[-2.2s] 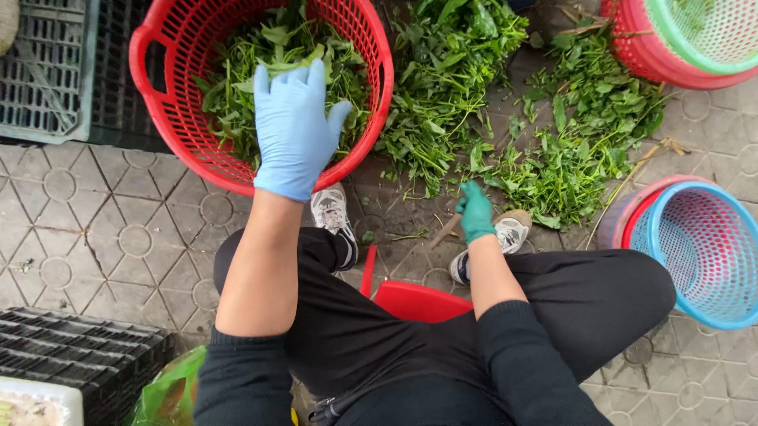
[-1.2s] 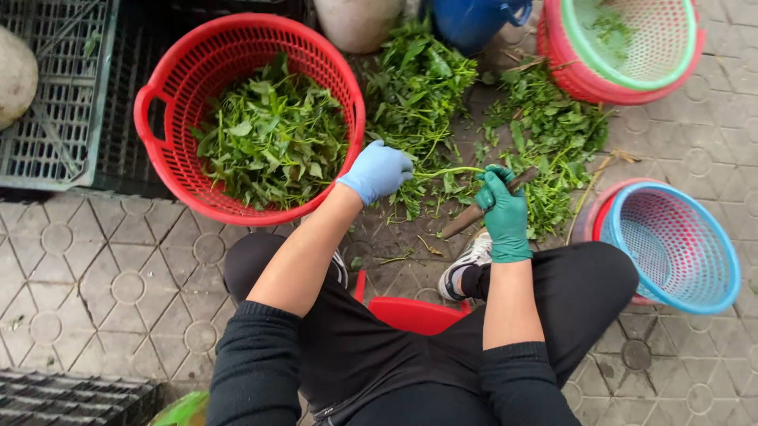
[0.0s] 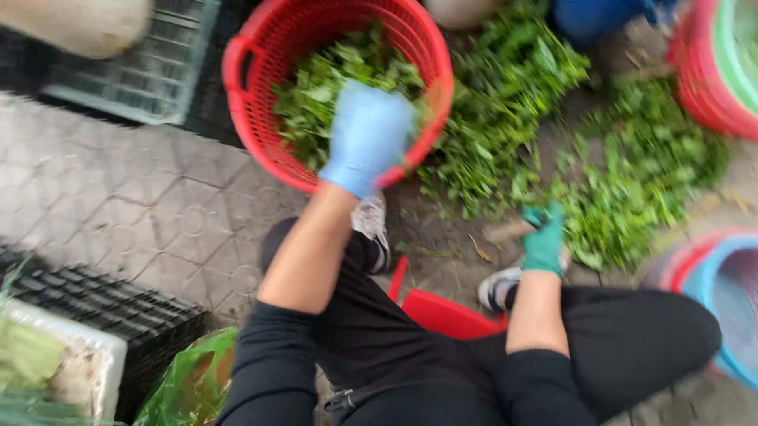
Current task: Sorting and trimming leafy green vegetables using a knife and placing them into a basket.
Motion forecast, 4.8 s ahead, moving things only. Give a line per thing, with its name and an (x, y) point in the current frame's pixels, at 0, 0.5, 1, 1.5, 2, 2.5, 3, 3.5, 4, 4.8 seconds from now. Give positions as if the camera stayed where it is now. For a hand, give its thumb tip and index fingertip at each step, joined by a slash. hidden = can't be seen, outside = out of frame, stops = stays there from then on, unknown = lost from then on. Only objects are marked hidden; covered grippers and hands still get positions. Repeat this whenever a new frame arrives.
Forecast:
knife with wooden handle: (521, 226) (484, 218) (490, 205) (536, 222) (504, 241) (507, 243) (489, 248) (477, 230) (546, 217) (513, 235)
leafy green sprig: hidden (475, 195) (474, 179) (489, 188) (471, 183) (477, 202) (387, 117) hidden hidden hidden
leafy green sprig: hidden hidden hidden hidden hidden hidden hidden (467, 181) (496, 188) (437, 158)
left hand: (395, 125)/(397, 119) (429, 173)/(427, 136) (439, 171)/(437, 135) (480, 189)/(479, 176) (463, 183)/(458, 181) (474, 208)/(468, 205) (405, 133)/(386, 86) (438, 174)/(433, 140) (495, 205)/(485, 182) (417, 172)/(413, 169)
right hand: (555, 200)/(550, 211) (476, 210)/(479, 212) (479, 202)/(483, 203) (510, 211)/(517, 202) (521, 195)/(507, 187) (536, 195)/(533, 202) (503, 213)/(499, 214) (486, 196)/(487, 199) (529, 191)/(538, 192) (563, 206)/(536, 208)

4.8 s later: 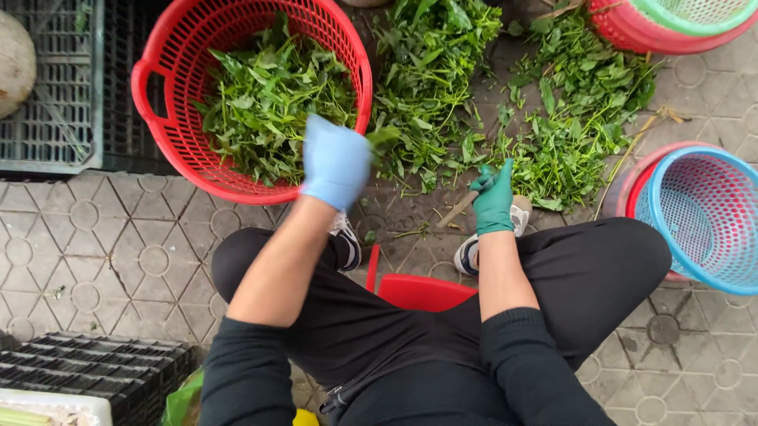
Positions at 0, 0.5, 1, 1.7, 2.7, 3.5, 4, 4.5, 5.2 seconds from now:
knife with wooden handle: (470, 198) (460, 171) (460, 184) (476, 192) (411, 185) (460, 205) (439, 211) (445, 212) (450, 186)
leafy green sprig: hidden hidden hidden hidden (398, 166) (439, 161) (424, 162) hidden hidden
left hand: (354, 157)/(349, 155) (355, 159)/(338, 122) (378, 149)/(367, 118) (415, 146)/(405, 146) (360, 155)/(344, 126) (443, 159)/(439, 154) (427, 165)/(425, 163) (301, 108)/(270, 86) (373, 149)/(365, 122)
right hand: (508, 158)/(485, 166) (453, 160)/(457, 155) (451, 157)/(452, 160) (501, 154)/(460, 155) (405, 186)/(406, 172) (496, 152)/(457, 157) (440, 160)/(436, 157) (443, 187)/(441, 185) (436, 179)/(437, 181)

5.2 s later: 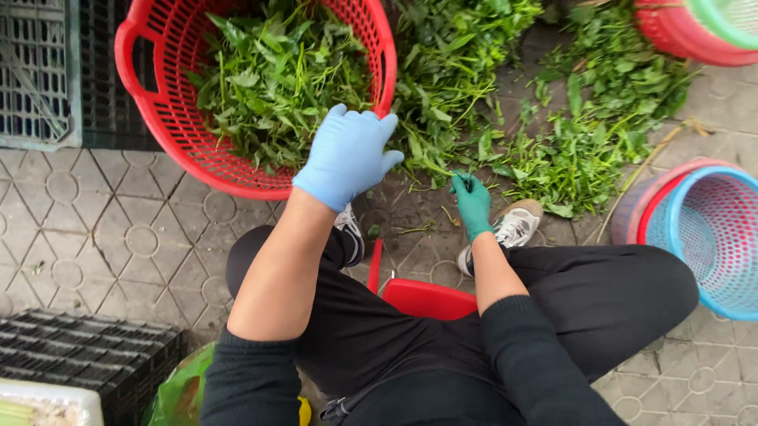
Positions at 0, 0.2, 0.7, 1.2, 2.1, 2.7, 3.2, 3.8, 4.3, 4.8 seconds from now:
knife with wooden handle: (467, 188) (479, 203) (467, 221) (459, 207) (489, 199) (506, 217) (461, 205) (469, 183) (491, 214) (440, 210)
leafy green sprig: (429, 161) (439, 168) (423, 140) (348, 123) hidden hidden hidden hidden hidden hidden
thick-stemmed leafy green sprig: hidden hidden hidden hidden (421, 140) (424, 136) (455, 165) (448, 147) (342, 84) hidden
left hand: (398, 155)/(390, 124) (433, 156)/(431, 154) (427, 153)/(427, 156) (366, 138)/(331, 108) (388, 135)/(385, 112) (424, 148)/(422, 141) (456, 183)/(452, 175) (458, 153)/(453, 141) (339, 111)/(308, 78) (371, 150)/(361, 104)
right hand: (452, 180)/(453, 181) (465, 174)/(466, 174) (475, 177)/(463, 166) (483, 166)/(465, 168) (452, 177)/(456, 163) (530, 167)/(510, 160) (470, 152)/(468, 162) (437, 170)/(445, 159) (507, 162)/(510, 162) (436, 176)/(437, 180)

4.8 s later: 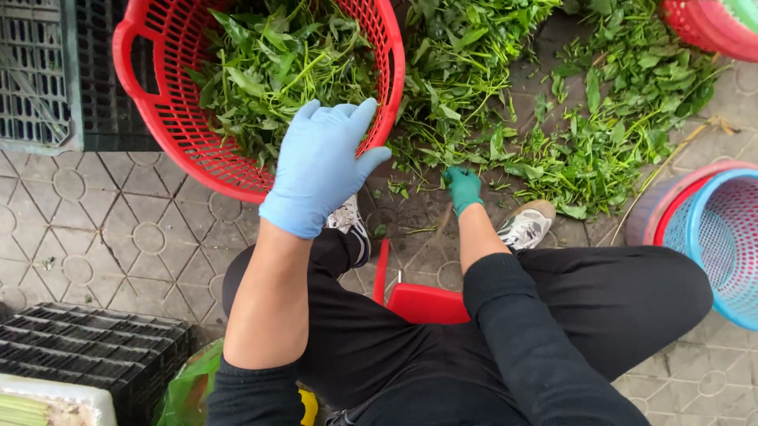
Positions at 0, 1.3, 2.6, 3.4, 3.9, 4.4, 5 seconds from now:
knife with wooden handle: (451, 206) (423, 166) (493, 213) (467, 205) (470, 171) (499, 183) (538, 210)
leafy green sprig: hidden hidden (429, 162) (314, 92) hidden hidden hidden
long leafy green sprig: hidden hidden hidden hidden hidden (441, 131) (472, 152)
left hand: (383, 153)/(373, 104) (371, 97)/(346, 56) (438, 159)/(437, 158) (308, 108)/(276, 68) (378, 173)/(369, 124) (396, 145)/(388, 110) (458, 161)/(473, 144)
right hand: (447, 170)/(449, 175) (401, 170)/(379, 150) (523, 170)/(488, 159) (457, 164)/(461, 161) (437, 159)/(449, 151) (472, 167)/(472, 165) (512, 185)/(507, 182)

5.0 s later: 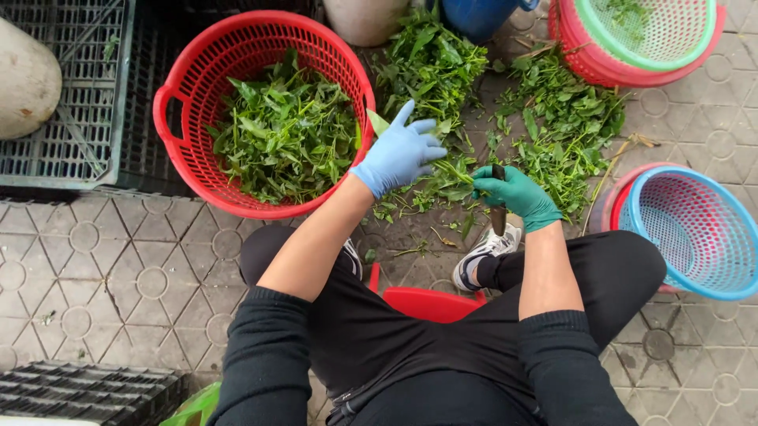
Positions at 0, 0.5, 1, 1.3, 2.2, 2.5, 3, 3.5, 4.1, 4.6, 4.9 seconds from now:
knife with wooden handle: (499, 200) (454, 220) (449, 205) (444, 214) (481, 196) (476, 185) (510, 173) (465, 171) (445, 193) (485, 194) (456, 220)
long leafy green sprig: (438, 161) (416, 146) (438, 159) (441, 165) (398, 163) (403, 172) (415, 144) (337, 117) hidden hidden hidden
leafy green sprig: hidden hidden hidden hidden hidden hidden hidden hidden hidden (446, 172) (430, 166)
left hand: (429, 171)/(438, 156) (412, 151)/(405, 148) (426, 156)/(426, 159) (433, 166)/(428, 172) (409, 126)/(419, 128) (422, 149)/(424, 152) (398, 140)/(397, 156) (335, 111)/(323, 119) (355, 126)/(339, 104) (426, 161)/(427, 165) (416, 161)/(420, 171)
right hand: (473, 182)/(470, 182) (451, 177)/(439, 169) (450, 164)/(445, 165) (453, 159)/(451, 172) (502, 149)/(481, 144) (465, 133)/(460, 124) (480, 133)/(474, 137) (453, 133)/(453, 126) (438, 186)/(446, 199) (463, 174)/(470, 161) (459, 171)/(443, 177)

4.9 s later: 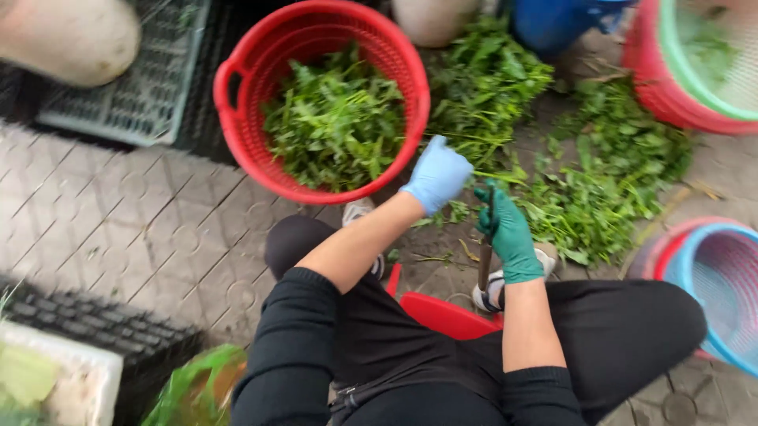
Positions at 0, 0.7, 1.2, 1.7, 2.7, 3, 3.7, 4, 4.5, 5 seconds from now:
knife with wooden handle: (488, 233) (506, 220) (475, 221) (473, 191) (516, 219) (483, 201) (479, 231) (473, 159) (451, 203) (490, 208)
handful of trimmed leafy greens: hidden (323, 122) (314, 96) (287, 57) (321, 111) stops
leafy green sprig: hidden hidden hidden hidden hidden hidden hidden (450, 147) (432, 179) (446, 177)
left hand: (457, 166)/(460, 177) (342, 98)/(309, 64) (331, 132)/(334, 89) (279, 75)/(264, 32) (446, 147)/(438, 147) (436, 153)/(432, 150) (376, 137)/(356, 102) (404, 173)/(396, 140) (413, 172)/(409, 141) (432, 155)/(428, 161)
right hand: (501, 184)/(482, 187) (533, 191)/(506, 183) (480, 197)/(482, 196) (473, 167)/(469, 164) (540, 172)/(520, 164) (489, 174)/(475, 160) (485, 210)/(482, 210) (470, 155)/(472, 150) (450, 204)/(453, 203) (472, 192)/(474, 189)

